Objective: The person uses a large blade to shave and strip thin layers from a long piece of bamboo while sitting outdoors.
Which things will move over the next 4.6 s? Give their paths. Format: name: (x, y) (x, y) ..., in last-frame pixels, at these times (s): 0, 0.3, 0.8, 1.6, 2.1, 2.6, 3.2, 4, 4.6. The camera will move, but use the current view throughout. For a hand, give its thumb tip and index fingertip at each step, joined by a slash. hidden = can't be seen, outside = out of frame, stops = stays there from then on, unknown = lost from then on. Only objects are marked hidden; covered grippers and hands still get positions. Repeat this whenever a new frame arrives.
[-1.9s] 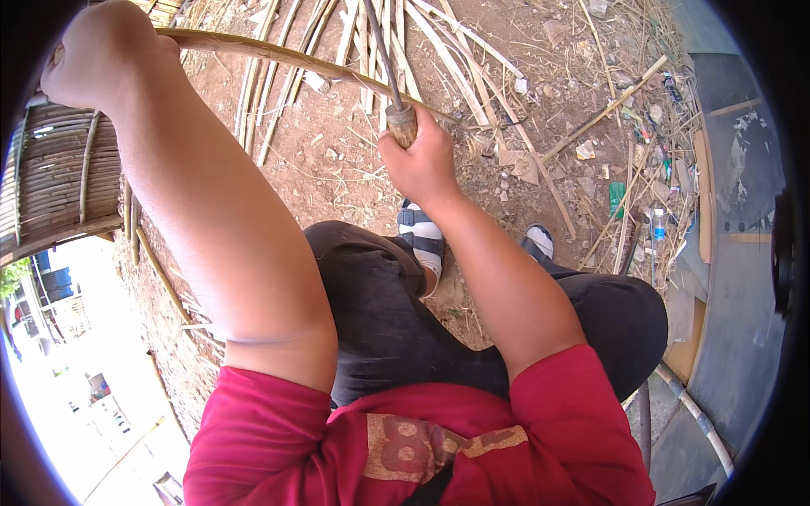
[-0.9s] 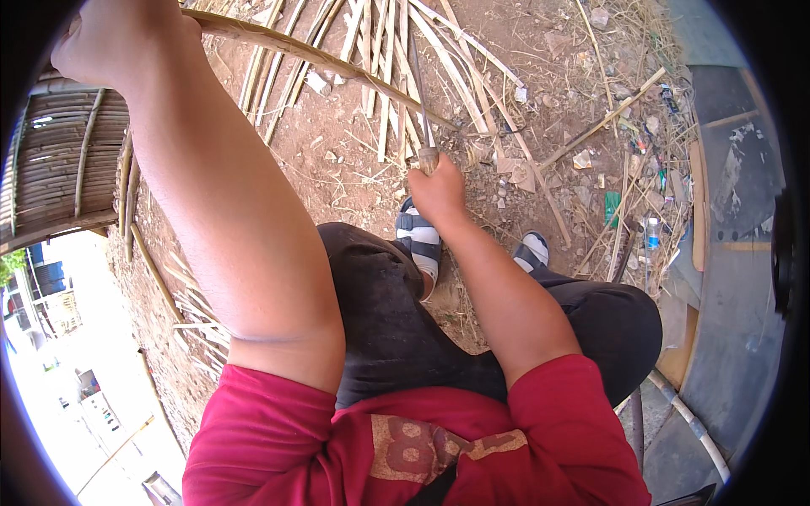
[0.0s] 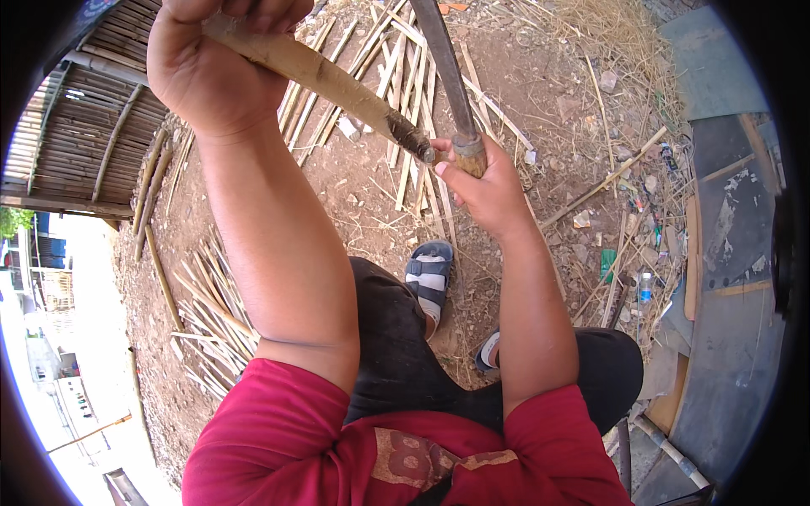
long bamboo strip with dark patches: (373, 111) (376, 113) (399, 97) (532, 88) (591, 129) (481, 130) (451, 136) (391, 114) (353, 112)
machete with wooden handle: (453, 82) (451, 82) (472, 73) (611, 68) (691, 172) (635, 162) (595, 156) (523, 157) (427, 100)
right hand: (439, 168)/(437, 149) (444, 165)/(446, 147) (451, 157)/(460, 142) (519, 111)/(541, 116) (646, 125)/(646, 140) (621, 125)/(623, 135) (567, 128)/(569, 139) (492, 158)/(493, 168) (428, 172)/(443, 160)

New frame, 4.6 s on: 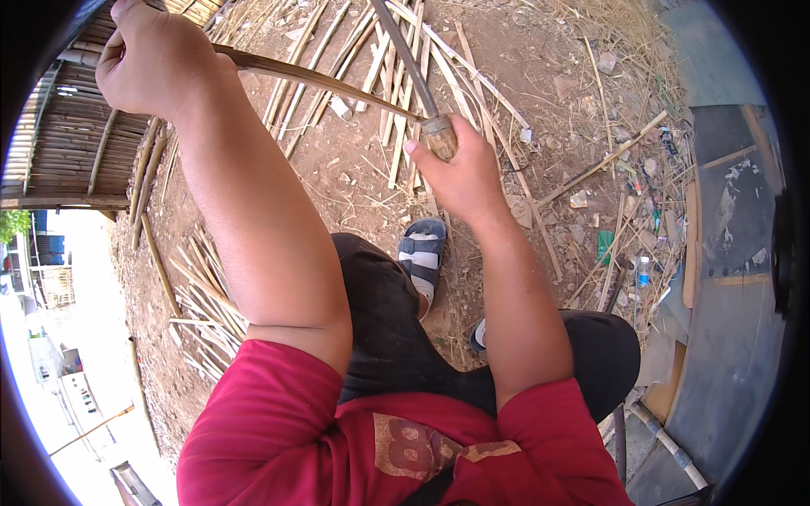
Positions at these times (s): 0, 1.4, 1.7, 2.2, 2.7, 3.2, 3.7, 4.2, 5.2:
long bamboo strip with dark patches: (335, 86) (335, 93) (336, 85) (342, 85) (354, 86) (352, 83) (352, 88) (343, 92) (330, 98)
machete with wooden handle: (414, 73) (381, 116) (363, 110) (386, 111) (391, 123) (403, 119) (431, 118) (423, 114) (399, 132)
left hand: (127, 10)/(137, 24) (117, 34)/(134, 32) (116, 30)/(130, 32) (123, 18)/(135, 11) (121, 12)/(136, 0) (131, 8)/outside (122, 7)/outside (108, 12)/(137, 5) (125, 43)/(113, 35)
right hand: (415, 145)/(432, 134) (407, 190)/(417, 173) (402, 185)/(413, 163) (412, 187)/(424, 173) (416, 197)/(428, 180) (421, 194)/(433, 181) (426, 186)/(438, 176) (422, 190)/(433, 179) (412, 202)/(426, 190)

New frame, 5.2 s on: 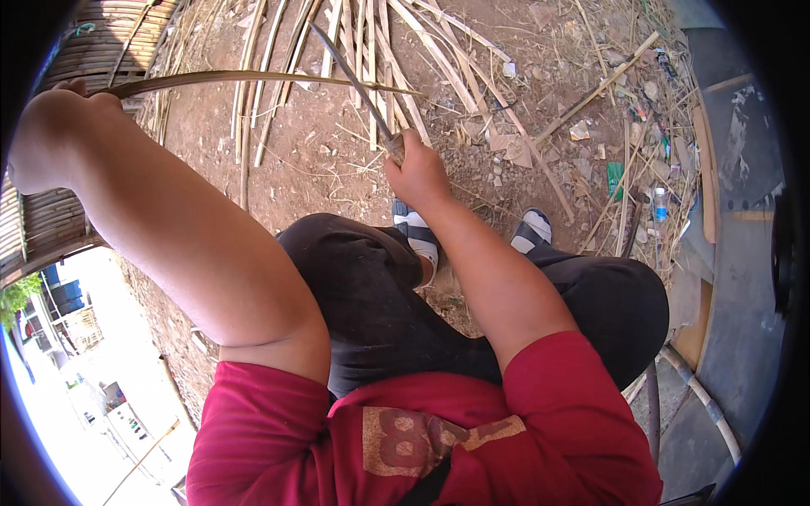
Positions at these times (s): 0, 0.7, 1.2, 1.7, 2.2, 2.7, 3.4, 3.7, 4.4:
machete with wooden handle: (362, 91) (384, 91) (396, 109) (402, 118) (422, 131) (426, 133) (413, 127) (429, 141) (431, 146)
right hand: (391, 162)/(405, 146) (405, 162)/(416, 146) (416, 173)/(430, 158) (416, 176)/(428, 163) (433, 181)/(444, 170) (438, 189)/(449, 180) (431, 189)/(444, 176) (438, 190)/(451, 178) (433, 187)/(447, 177)

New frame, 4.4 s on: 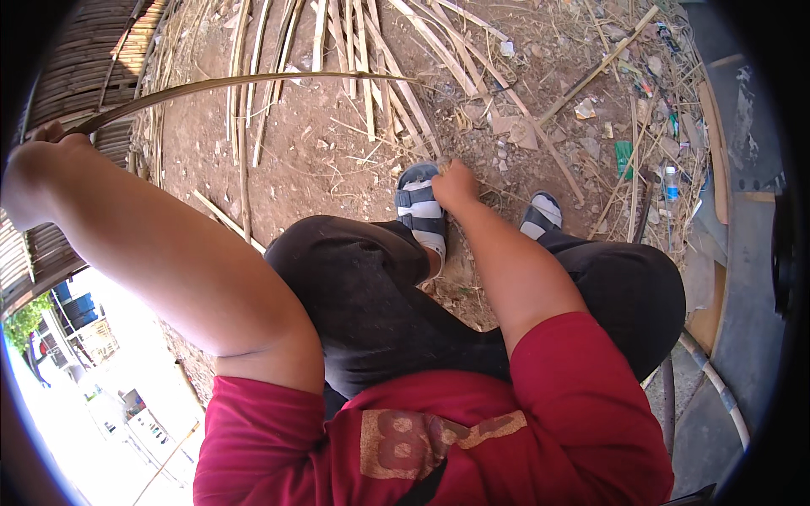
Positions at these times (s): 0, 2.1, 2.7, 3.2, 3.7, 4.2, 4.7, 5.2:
long bamboo strip with dark patches: (248, 78) (248, 69) (247, 72) (246, 75) (246, 79) (239, 78) (226, 74) (225, 78)
machete with wooden handle: (430, 132) (384, 94) (339, 84) (384, 97) (375, 99) (396, 114) (324, 23) (305, 57)
right hand: (435, 175)/(449, 163) (387, 152)/(401, 137) (366, 152)/(377, 135) (388, 157)/(402, 144) (375, 155)/(392, 144) (412, 159)/(425, 149) (374, 98)/(375, 78) (387, 110)/(378, 72)

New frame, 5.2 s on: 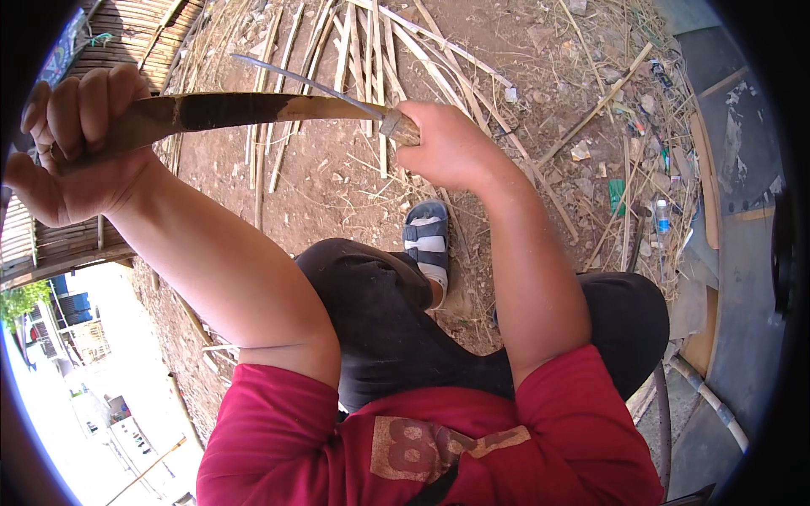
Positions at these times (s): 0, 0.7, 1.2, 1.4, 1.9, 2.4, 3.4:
long bamboo strip with dark patches: (285, 108) (287, 110) (249, 137) (249, 136) (266, 127) (275, 129) (290, 127)
machete with wooden handle: (339, 96) (369, 100) (407, 112) (364, 84) (369, 105) (402, 115) (385, 107)
right hand: (407, 151)/(400, 116) (431, 160)/(430, 132) (458, 176)/(465, 150) (427, 169)/(432, 130) (419, 179)/(429, 144) (441, 180)/(449, 157) (438, 174)/(440, 144)

